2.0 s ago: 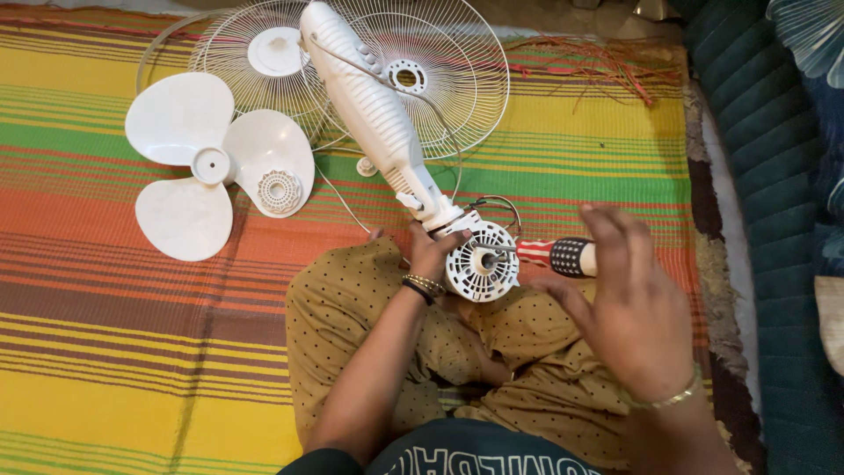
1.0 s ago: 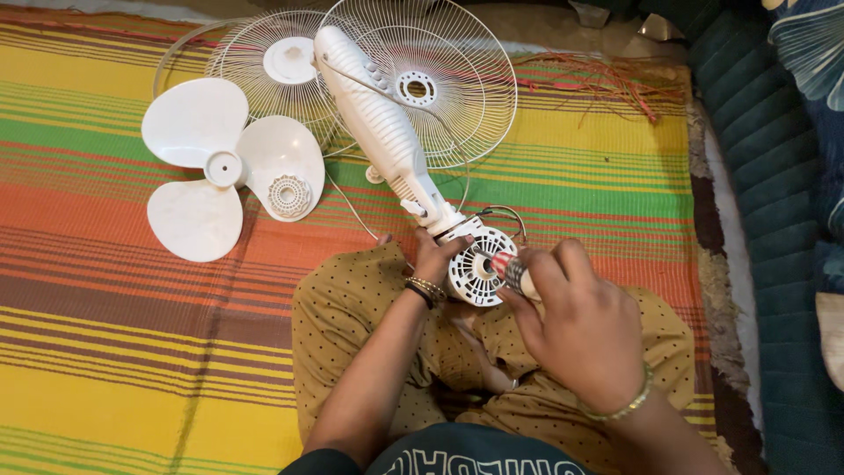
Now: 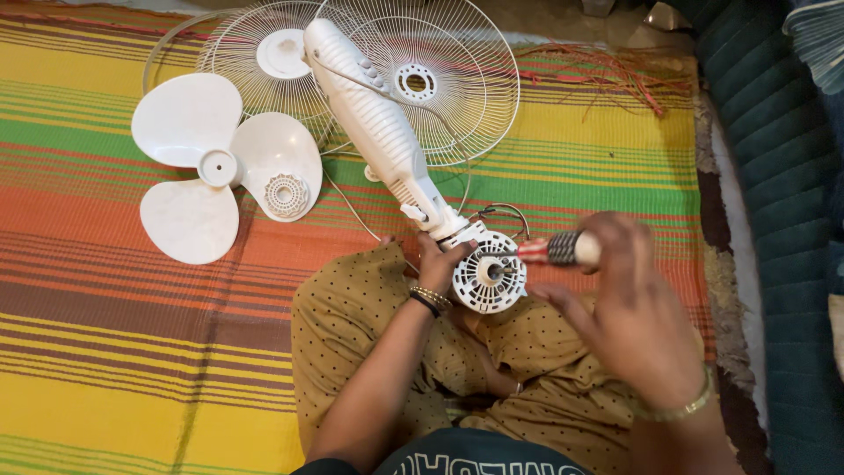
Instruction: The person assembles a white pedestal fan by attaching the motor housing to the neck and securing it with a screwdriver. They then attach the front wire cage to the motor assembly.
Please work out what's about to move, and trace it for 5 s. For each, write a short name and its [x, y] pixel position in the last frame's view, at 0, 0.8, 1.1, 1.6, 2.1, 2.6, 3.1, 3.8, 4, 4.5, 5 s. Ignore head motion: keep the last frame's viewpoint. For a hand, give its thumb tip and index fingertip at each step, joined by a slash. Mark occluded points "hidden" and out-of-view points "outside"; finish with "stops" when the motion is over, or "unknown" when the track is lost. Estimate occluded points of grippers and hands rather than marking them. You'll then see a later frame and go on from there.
screwdriver with stars-and-stripes handle: [543, 251] [540, 279] [530, 283] [620, 267] [680, 162] [661, 159] [661, 162] [669, 170] [665, 185] [629, 304] [578, 310]
white fan motor and neck assembly: [406, 173] [404, 184] [406, 184] [404, 182] [404, 180] [425, 173] [427, 177] [419, 184] [416, 186] [400, 184] [400, 187]
right hand: [541, 295]/[593, 234] [535, 303]/[569, 235] [531, 301]/[563, 278] [629, 267]/[671, 266] [678, 163]/[707, 160] [659, 163]/[686, 156] [655, 164]/[683, 156] [670, 172]/[703, 166] [689, 180]/[717, 176] [685, 311]/[707, 305] [615, 313]/[634, 302]

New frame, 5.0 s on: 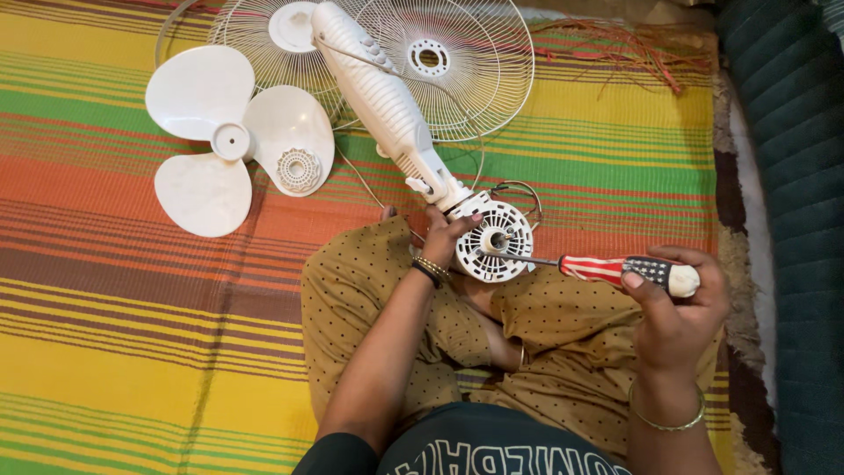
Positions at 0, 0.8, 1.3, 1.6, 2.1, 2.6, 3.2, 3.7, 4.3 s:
screwdriver with stars-and-stripes handle: [596, 269] [585, 260] [581, 257] [576, 273] [555, 318] [572, 309] [589, 296] [599, 286] [603, 281]
left hand: [476, 217]/[451, 200] [478, 216]/[453, 200] [479, 217]/[454, 201] [479, 217]/[453, 200] [477, 217]/[453, 202] [477, 218]/[451, 199] [473, 239]/[441, 193] [466, 238]/[444, 191] [466, 238]/[436, 193]
right hand: [634, 271]/[655, 260] [614, 259]/[638, 249] [608, 260]/[635, 249] [594, 283]/[621, 270] [561, 353]/[595, 343] [580, 343]/[621, 327] [614, 324]/[660, 305] [637, 303]/[673, 289] [642, 295]/[675, 285]

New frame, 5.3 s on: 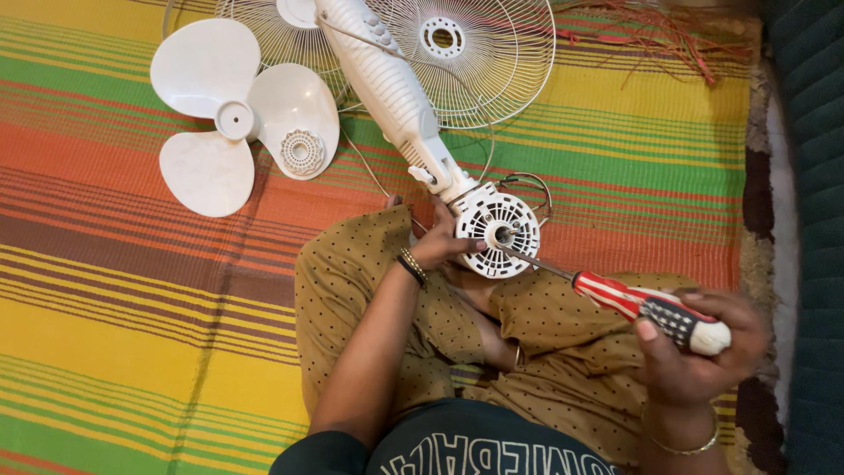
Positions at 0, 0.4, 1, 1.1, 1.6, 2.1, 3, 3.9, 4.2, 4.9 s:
screwdriver with stars-and-stripes handle: [615, 296] [586, 273] [568, 247] [563, 241] [552, 251] [554, 240] [549, 275] [556, 363] [572, 332] [575, 294]
left hand: [481, 242]/[428, 192] [481, 244]/[428, 192] [474, 247]/[434, 192] [475, 245]/[432, 190] [477, 244]/[438, 190] [475, 244]/[435, 187] [474, 242]/[432, 190] [488, 229]/[431, 191] [484, 211]/[437, 186] [481, 230]/[436, 190]
right hand: [653, 314]/[696, 303] [610, 287]/[646, 273] [594, 249]/[631, 230] [589, 239]/[627, 220] [569, 251]/[598, 242] [576, 267]/[600, 230] [554, 291]/[597, 251] [562, 371]/[624, 332] [582, 322]/[652, 324] [570, 302]/[661, 253]

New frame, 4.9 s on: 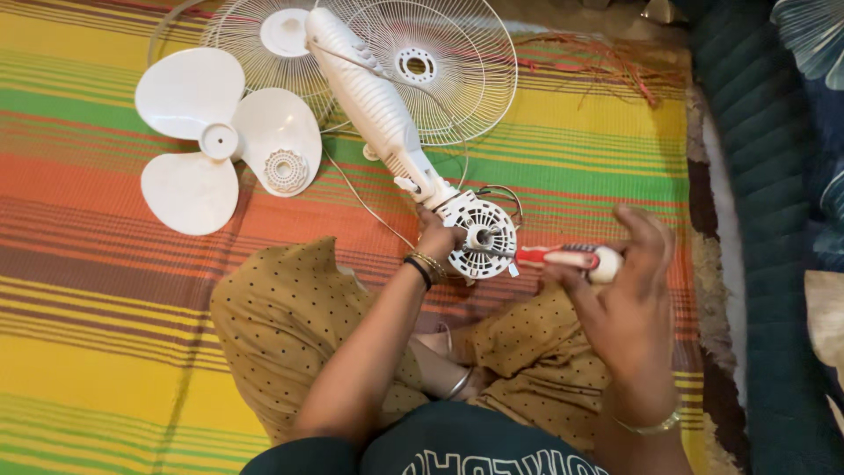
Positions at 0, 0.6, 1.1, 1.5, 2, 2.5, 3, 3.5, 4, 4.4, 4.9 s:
screwdriver with stars-and-stripes handle: [547, 257] [490, 239] [498, 210] [499, 222] [502, 224] [484, 213] [495, 207] [501, 213] [490, 209] [484, 210] [480, 210]
left hand: [462, 237]/[420, 205] [454, 238]/[430, 198] [461, 236]/[431, 197] [459, 238]/[426, 199] [448, 229]/[434, 194] [453, 219]/[435, 197] [455, 219]/[435, 195] [454, 219]/[435, 196] [448, 241]/[420, 196] [452, 241]/[416, 204] [451, 244]/[424, 201]
right hand: [544, 264]/[609, 218] [500, 268]/[516, 220] [498, 237]/[547, 183] [498, 232]/[555, 222] [500, 225]/[555, 220] [474, 227]/[520, 205] [484, 211]/[515, 184] [496, 219]/[538, 202] [475, 214]/[516, 196] [495, 235]/[506, 198] [482, 242]/[481, 211]

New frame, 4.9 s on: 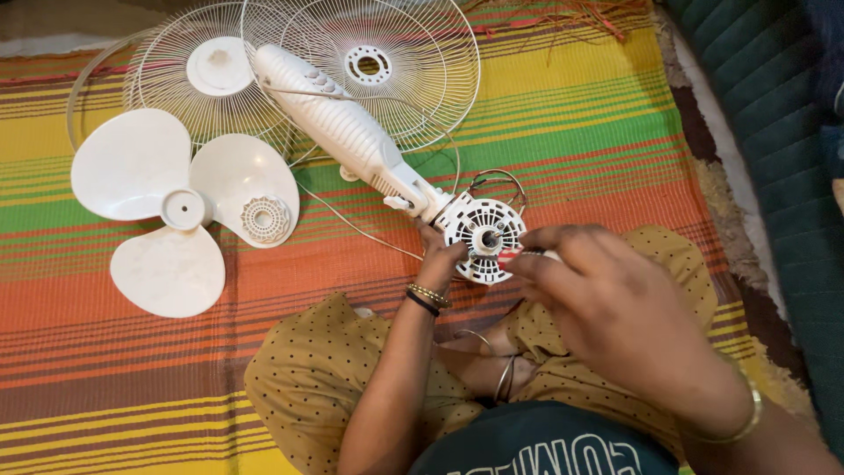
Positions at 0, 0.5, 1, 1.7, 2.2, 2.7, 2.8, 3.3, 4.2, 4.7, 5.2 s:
screwdriver with stars-and-stripes handle: [514, 260] [530, 253] [522, 242] [509, 242] [508, 248] [505, 263] [518, 251] [493, 275] [494, 280] [578, 221] [564, 218]
left hand: [462, 249]/[419, 209] [461, 249]/[413, 213] [458, 250]/[416, 205] [458, 248]/[410, 210] [450, 243]/[415, 203] [450, 219]/[415, 209] stops
right hand: [528, 295]/[518, 263] [577, 284]/[564, 233] [511, 260]/[554, 211] [504, 263]/[517, 212] [496, 267]/[526, 212] [489, 278]/[513, 248] [490, 253]/[533, 232] [501, 306]/[501, 256] [475, 287]/[512, 248] [592, 205]/[638, 193] [563, 207]/[623, 172]

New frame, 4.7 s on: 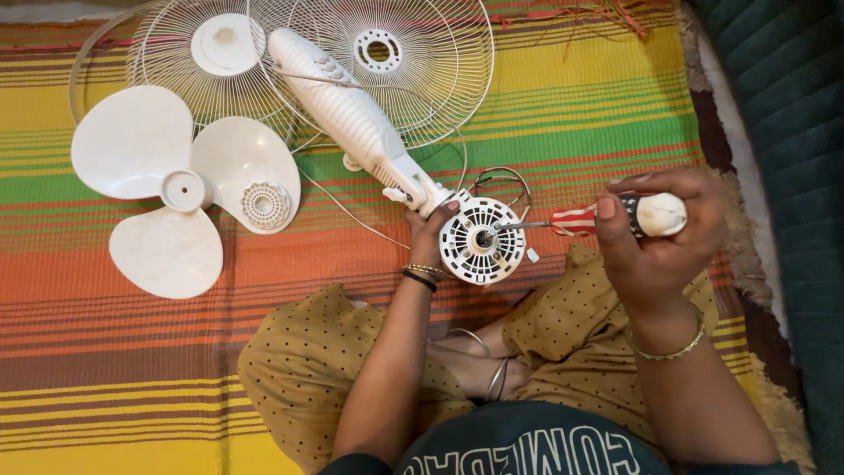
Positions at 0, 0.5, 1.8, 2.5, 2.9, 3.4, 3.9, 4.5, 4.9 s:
screwdriver with stars-and-stripes handle: [589, 218] [576, 213] [558, 189] [539, 191] [542, 184] [545, 191] [555, 195] [545, 187] [543, 188]
left hand: [452, 204]/[427, 195] [455, 207]/[430, 196] [451, 208]/[428, 199] [450, 209]/[407, 199] stops
right hand: [605, 202]/[653, 193] [576, 202]/[640, 170] [553, 208]/[595, 134] [539, 218]/[584, 127] [528, 198]/[583, 122] [546, 203]/[573, 138] [552, 193]/[577, 152] [539, 186]/[585, 146] [528, 179]/[575, 135]

